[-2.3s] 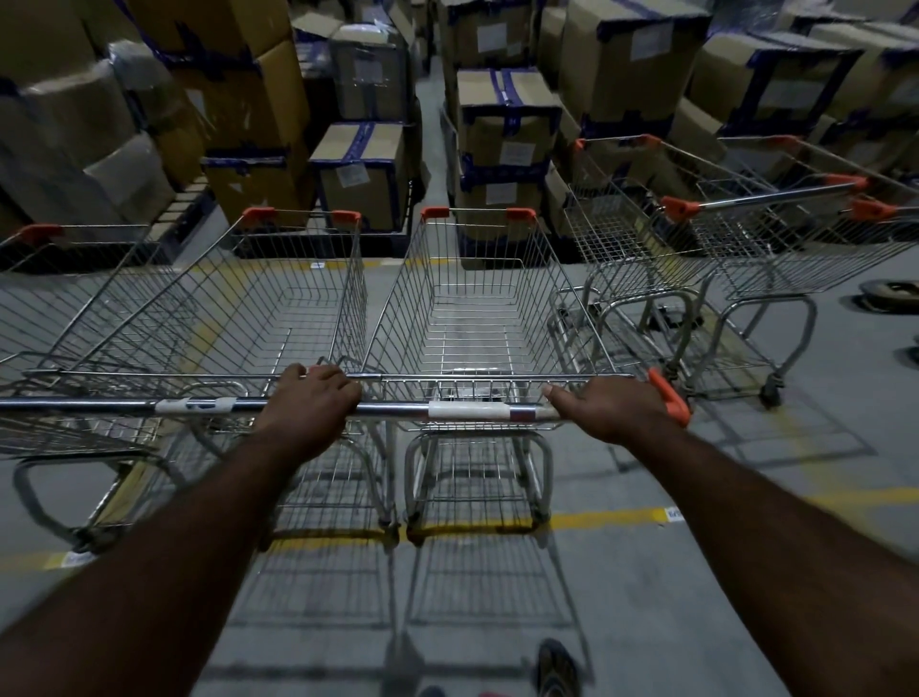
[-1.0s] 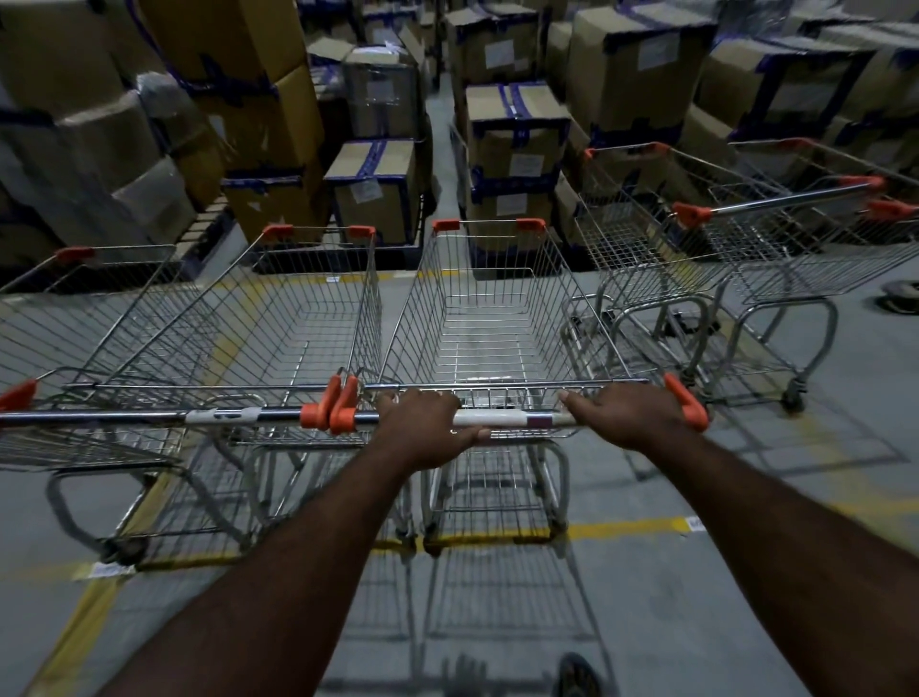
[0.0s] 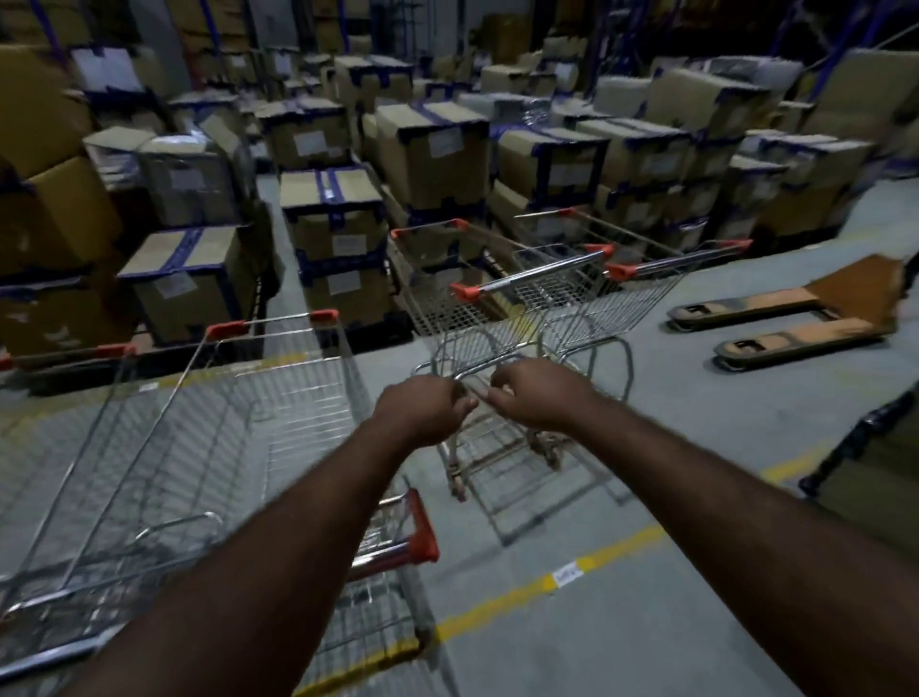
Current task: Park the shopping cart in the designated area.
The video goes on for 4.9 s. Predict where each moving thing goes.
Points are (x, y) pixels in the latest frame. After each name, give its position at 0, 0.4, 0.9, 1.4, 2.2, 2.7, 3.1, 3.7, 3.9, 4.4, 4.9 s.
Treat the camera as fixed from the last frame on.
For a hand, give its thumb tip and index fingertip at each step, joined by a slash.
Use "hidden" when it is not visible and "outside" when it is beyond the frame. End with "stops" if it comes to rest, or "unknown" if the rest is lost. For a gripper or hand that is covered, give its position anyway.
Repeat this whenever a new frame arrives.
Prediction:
wire shopping cart with two orange front corners: (481, 295) (481, 295) (479, 286) (458, 304) (435, 292) (428, 296) (438, 311) (440, 331) (441, 341) (449, 363) (451, 376)
left hand: (477, 398)/(456, 406) (562, 316)/(536, 326) (544, 261)/(528, 272) (522, 266)/(510, 284) (457, 251)/(448, 273) (455, 258)/(446, 282) (494, 277)/(476, 307) (494, 318)/(464, 343) (500, 340)/(468, 366) (484, 424)/(471, 413) (484, 446)/(484, 427)
right hand: (482, 391)/(498, 397) (568, 306)/(578, 309) (558, 251)/(565, 256) (548, 261)/(555, 270) (494, 246)/(517, 263) (492, 255)/(513, 274) (525, 274)/(541, 297) (544, 307)/(573, 324) (553, 322)/(582, 341) (583, 362)/(613, 380) (606, 381)/(635, 398)

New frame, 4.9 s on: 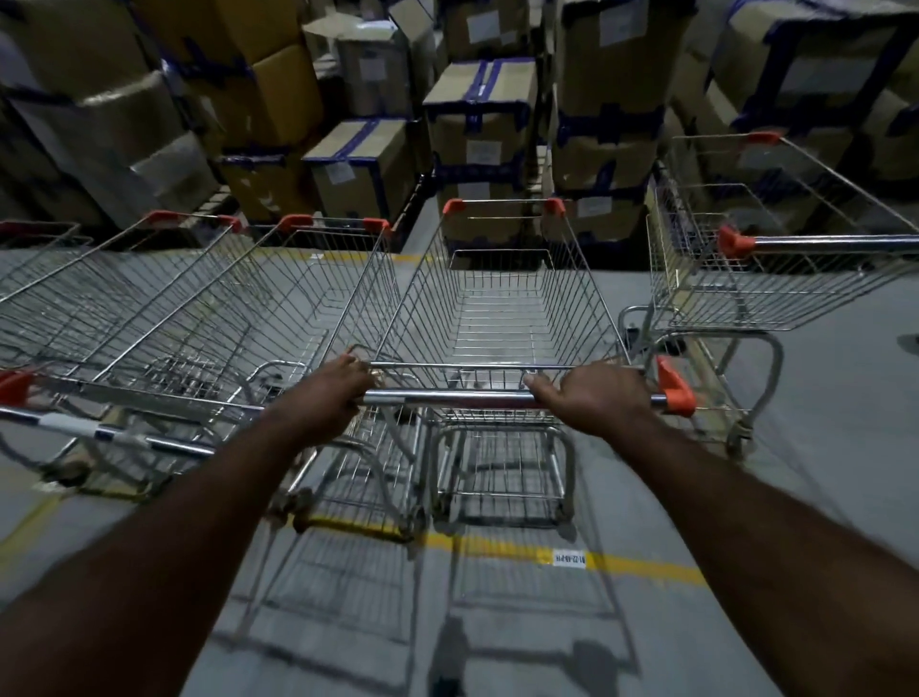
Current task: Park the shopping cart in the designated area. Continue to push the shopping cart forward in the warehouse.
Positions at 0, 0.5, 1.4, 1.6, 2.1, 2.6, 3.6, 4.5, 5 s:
wire shopping cart with two orange front corners: (503, 319) (500, 327) (498, 338) (496, 337) (493, 334) (501, 337) (498, 336) (497, 339) (460, 329)
left hand: (359, 398)/(378, 380) (334, 418)/(355, 403) (307, 452)/(324, 419) (308, 455)/(322, 429) (301, 441)/(321, 417) (303, 436)/(313, 427) (297, 438)/(309, 428) (494, 463)/(490, 447) (687, 382)/(671, 382)
right hand: (524, 382)/(580, 417) (511, 401)/(567, 438) (498, 433)/(555, 468) (497, 431)/(551, 464) (516, 433)/(568, 459) (551, 444)/(604, 481) (555, 432)/(589, 434) (545, 434)/(561, 444) (695, 376)/(693, 379)

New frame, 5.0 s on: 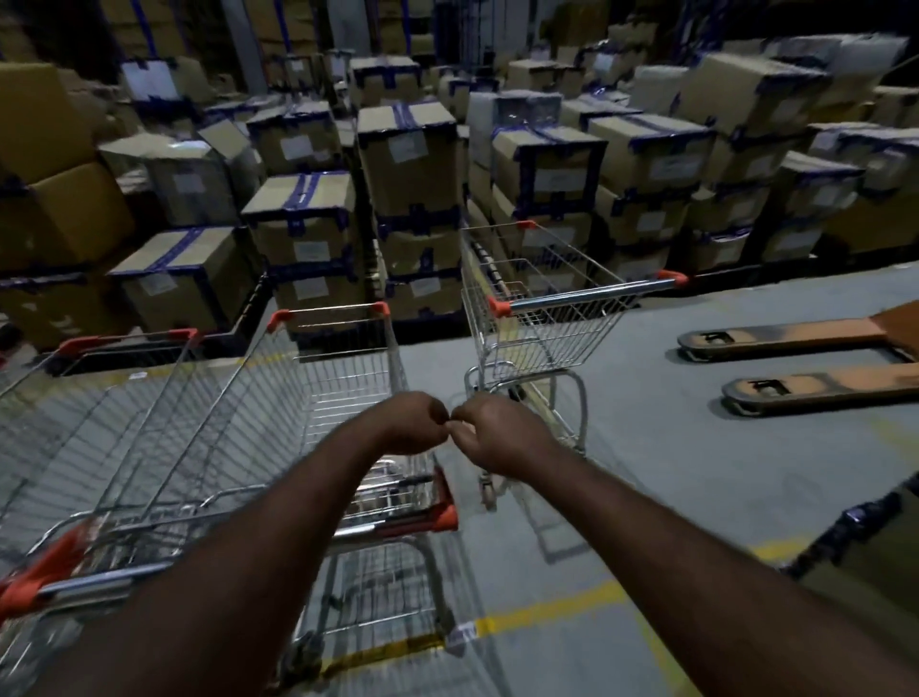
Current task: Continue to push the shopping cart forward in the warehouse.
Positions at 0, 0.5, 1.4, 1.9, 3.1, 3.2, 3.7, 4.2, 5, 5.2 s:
wire shopping cart with one orange front corner: (543, 302) (541, 295) (524, 303) (507, 298) (489, 342) (491, 346) (490, 361) (491, 371) (499, 381) (501, 381)
left hand: (447, 429)/(443, 431) (531, 303)/(515, 316) (535, 285)/(517, 306) (512, 285)/(501, 308) (512, 366)/(469, 374) (503, 388)/(466, 376) (470, 436)/(445, 407) (473, 462)/(450, 433) (471, 483)/(461, 458) (476, 483)/(461, 459)
right hand: (448, 423)/(456, 425) (557, 314)/(563, 318) (577, 280)/(589, 299) (555, 280)/(582, 298) (564, 344)/(602, 362) (569, 349)/(605, 367) (586, 376)/(625, 395) (590, 397)/(632, 416) (612, 412)/(655, 431) (615, 415)/(659, 436)

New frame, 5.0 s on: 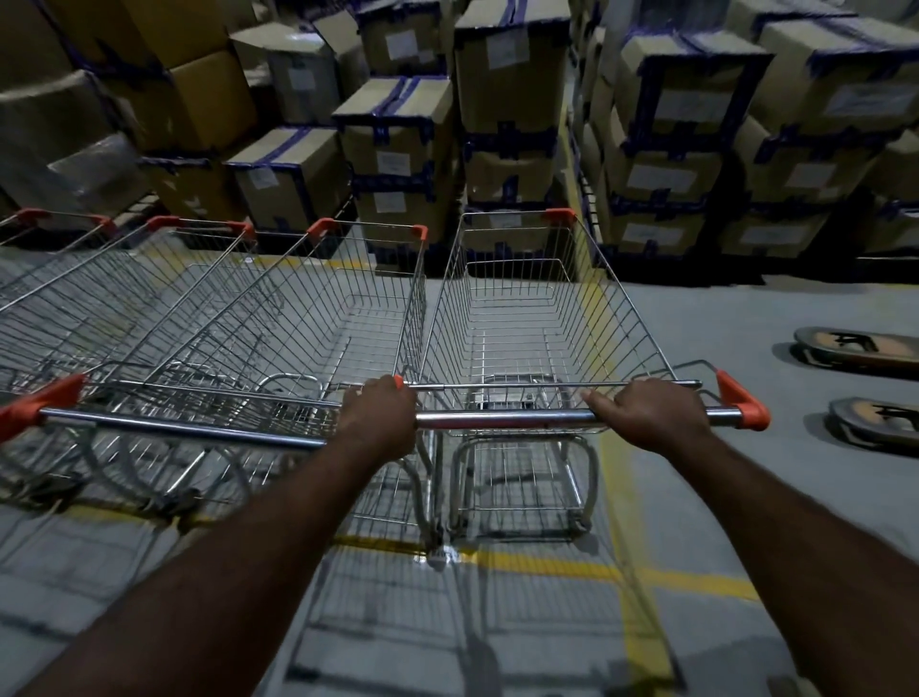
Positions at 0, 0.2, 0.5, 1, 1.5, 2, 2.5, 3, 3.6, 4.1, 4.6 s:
wire shopping cart with one orange front corner: (526, 333) (525, 335) (525, 342) (532, 351) (535, 356) (536, 358) (538, 360) (539, 360) (528, 361) stops
left hand: (407, 427)/(408, 399) (409, 429)/(406, 401) (408, 437)/(405, 403) (400, 440)/(403, 408) (402, 441)/(403, 409) (404, 445)/(402, 408) (404, 447)/(405, 412) (458, 462)/(458, 409) (402, 446)/(415, 402) (404, 451)/(413, 413) (404, 453)/(413, 418)
right hand: (581, 395)/(632, 430) (582, 400)/(634, 436) (583, 408)/(636, 445) (587, 423)/(639, 464) (590, 431)/(643, 474) (589, 436)/(643, 479) (591, 437)/(643, 480) (590, 427)/(616, 444) (459, 420)/(477, 450) (453, 435)/(473, 448) (452, 435)/(473, 449)

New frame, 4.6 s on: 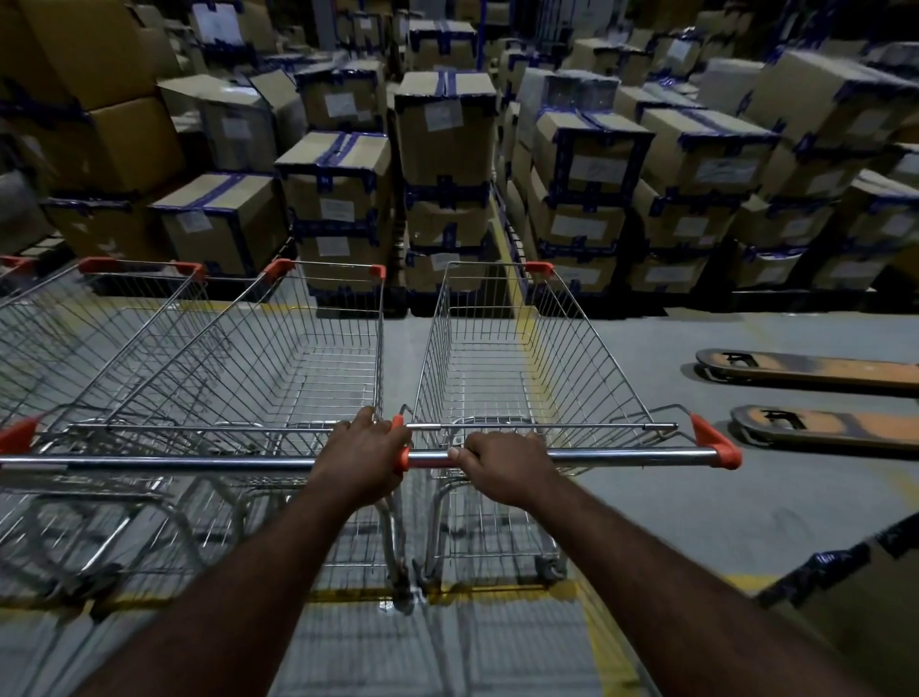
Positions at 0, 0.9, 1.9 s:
wire shopping cart with one orange front corner: (507, 377) (505, 376) (589, 369)
left hand: (403, 468)/(408, 436) (417, 486)/(415, 436) (526, 429)/(504, 448)
right hand: (452, 444)/(468, 458) (457, 448)/(474, 460) (617, 454)/(612, 458)

